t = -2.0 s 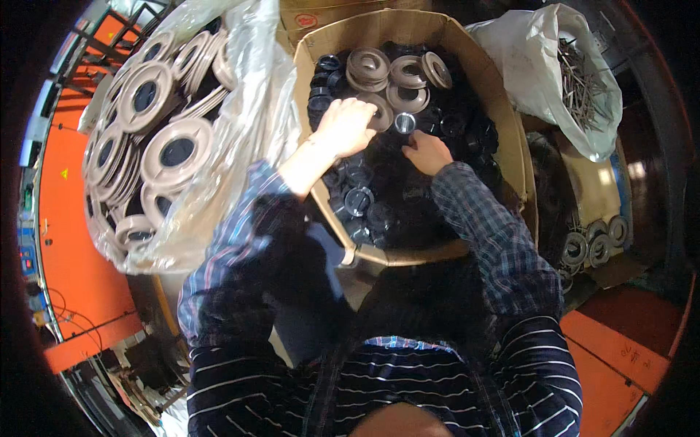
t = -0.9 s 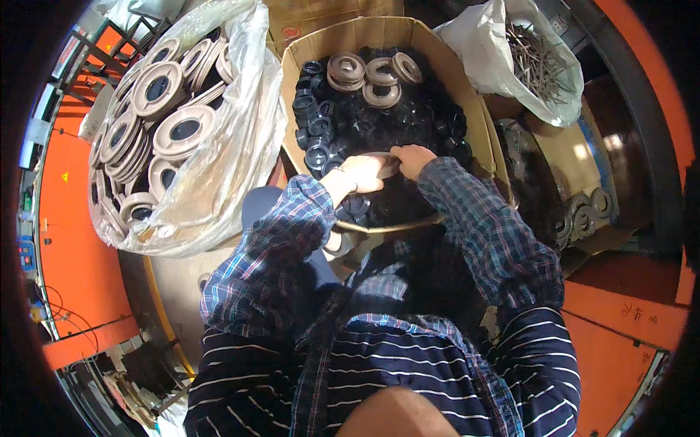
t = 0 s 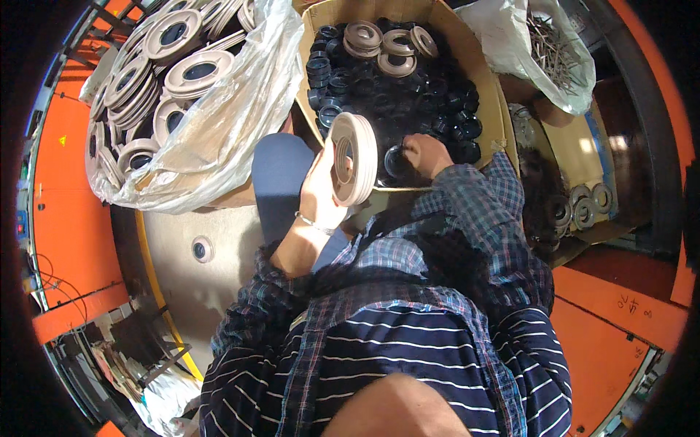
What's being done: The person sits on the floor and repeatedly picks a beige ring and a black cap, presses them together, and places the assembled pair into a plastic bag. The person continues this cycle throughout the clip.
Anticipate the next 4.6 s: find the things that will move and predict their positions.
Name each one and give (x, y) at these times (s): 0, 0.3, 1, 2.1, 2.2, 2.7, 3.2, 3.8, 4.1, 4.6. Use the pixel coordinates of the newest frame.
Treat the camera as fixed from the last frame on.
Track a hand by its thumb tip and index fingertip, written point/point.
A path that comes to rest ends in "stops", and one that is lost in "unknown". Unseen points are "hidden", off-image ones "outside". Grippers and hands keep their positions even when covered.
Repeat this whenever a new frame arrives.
beige plastic ring: (352, 160) (367, 198) (400, 189) (416, 189) (403, 185) (356, 108) hidden hidden hidden hidden
black threaded cap: (398, 162) (381, 200) (409, 196) (417, 188) (405, 177) (355, 104) hidden hidden hidden hidden
beige plastic ring: (362, 35) (362, 35) (362, 35) (362, 35) (362, 35) (362, 35) (362, 35) (356, 37) (384, 50) (420, 138)
beige plastic ring: (362, 46) (362, 46) (362, 46) (362, 46) (362, 46) (362, 46) (362, 46) (355, 45) (380, 58) (426, 137)
left hand: (325, 144)/(344, 137) (373, 179)/(374, 163) (405, 219)/(398, 182) (409, 240)/(414, 208) (392, 221)/(389, 187) (340, 160)/(346, 125) (352, 52)/(357, 29) (360, 57)/(375, 41) (390, 72)/(402, 53) (431, 157)/(441, 147)
right hand: (402, 154)/(402, 143) (395, 186)/(392, 173) (414, 185)/(406, 179) (434, 177)/(405, 169) (421, 176)/(402, 171) (400, 172)/(370, 191) (387, 153)/(394, 133) (385, 167)/(385, 155) (382, 164)/(383, 153) (429, 166)/(440, 156)

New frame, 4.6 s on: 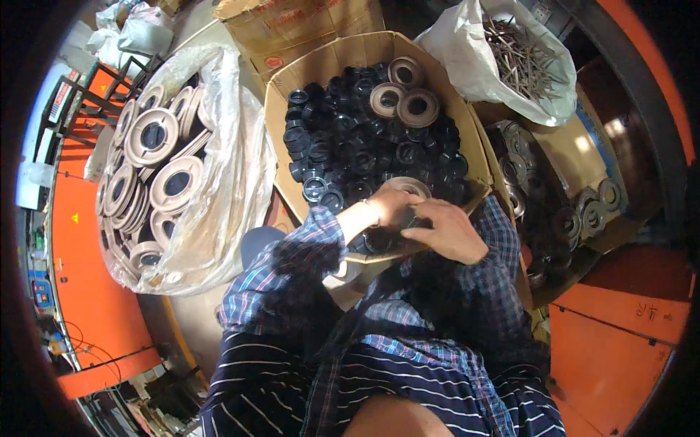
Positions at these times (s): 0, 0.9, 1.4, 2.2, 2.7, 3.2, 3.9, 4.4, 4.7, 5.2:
beige plastic ring: (402, 197) (374, 272) (380, 267) (385, 271) (390, 268) (394, 269) (361, 275) (363, 278) (351, 276) (360, 280)
black threaded cap: (413, 221) (388, 277) (394, 256) (400, 267) (399, 262) (398, 257) (400, 256) (383, 263) (372, 268) (375, 269)
beige plastic ring: (410, 191) (389, 215) stops
left hand: (418, 212)/(428, 198) (350, 245)/(376, 232) (387, 287)/(373, 255) (393, 294)/(386, 262) (396, 294)/(386, 264) (402, 304)/(399, 278) (375, 293)/(370, 262) (373, 313)/(354, 277) (346, 279)/(347, 256) (342, 262)/(353, 251)
right hand: (408, 234)/(420, 218) (380, 296)/(385, 254) (388, 274)/(394, 235) (395, 253)/(391, 260) (414, 241)/(392, 257) (426, 238)/(406, 231) (394, 278)/(410, 234) (370, 281)/(364, 268) (354, 283)/(381, 244) (359, 279)/(384, 256)

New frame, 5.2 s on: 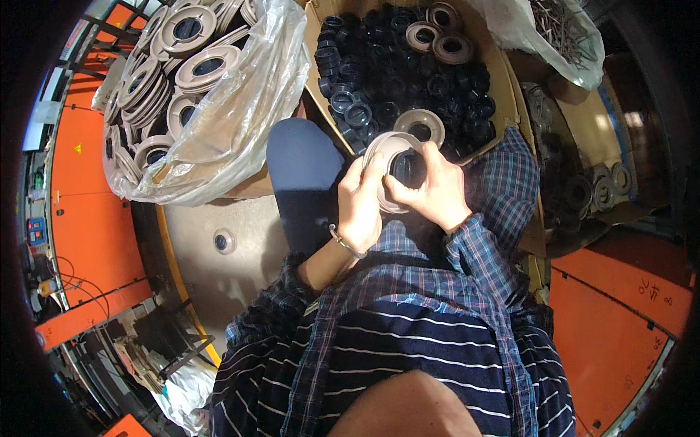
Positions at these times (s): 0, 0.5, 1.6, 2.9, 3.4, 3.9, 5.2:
beige plastic ring: (395, 172) (212, 89) hidden hidden hidden hidden hidden
black threaded cap: (407, 169) (214, 100) hidden hidden hidden hidden hidden
beige plastic ring: (419, 130) (419, 130) (388, 136) (419, 156) (405, 153) (408, 154) hidden
black threaded cap: hidden hidden (447, 117) (431, 166) (421, 158) (427, 158) hidden
left hand: (376, 155)/(385, 149) (224, 117)/(202, 94) (386, 132)/(389, 123) (419, 190)/(413, 153) (408, 180)/(399, 149) (410, 185)/(402, 154) (432, 67)/(434, 40)
right hand: (390, 177)/(418, 158) (408, 138)/(416, 151) (431, 143)/(438, 130) (432, 145)/(417, 157) (419, 166)/(431, 140) (416, 180)/(437, 133) (392, 151)/(394, 150)

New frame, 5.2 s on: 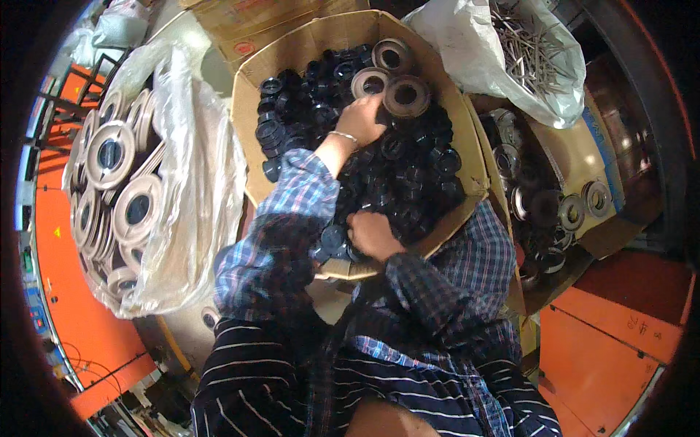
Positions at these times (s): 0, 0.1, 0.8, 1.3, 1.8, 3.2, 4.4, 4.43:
beige plastic ring: (406, 96) (407, 96) (315, 185) (337, 305) (353, 297) (372, 287) stops
black threaded cap: (355, 226) (349, 230) (345, 236) (355, 299) (375, 282) (394, 277) (388, 271) (389, 271)
left hand: (384, 127)/(382, 93) (399, 125)/(405, 90) (315, 166)/(314, 153) (370, 287)/(354, 252) (367, 311)/(353, 273) (382, 312)/(366, 278) (375, 306)/(365, 271) (377, 307)/(365, 272)
right hand: (353, 231)/(355, 229) (348, 236)/(349, 234) (362, 254)/(365, 246) (360, 323)/(365, 270) (371, 306)/(385, 254) (388, 275)/(390, 249) (372, 287)/(386, 257) (378, 281)/(384, 258)

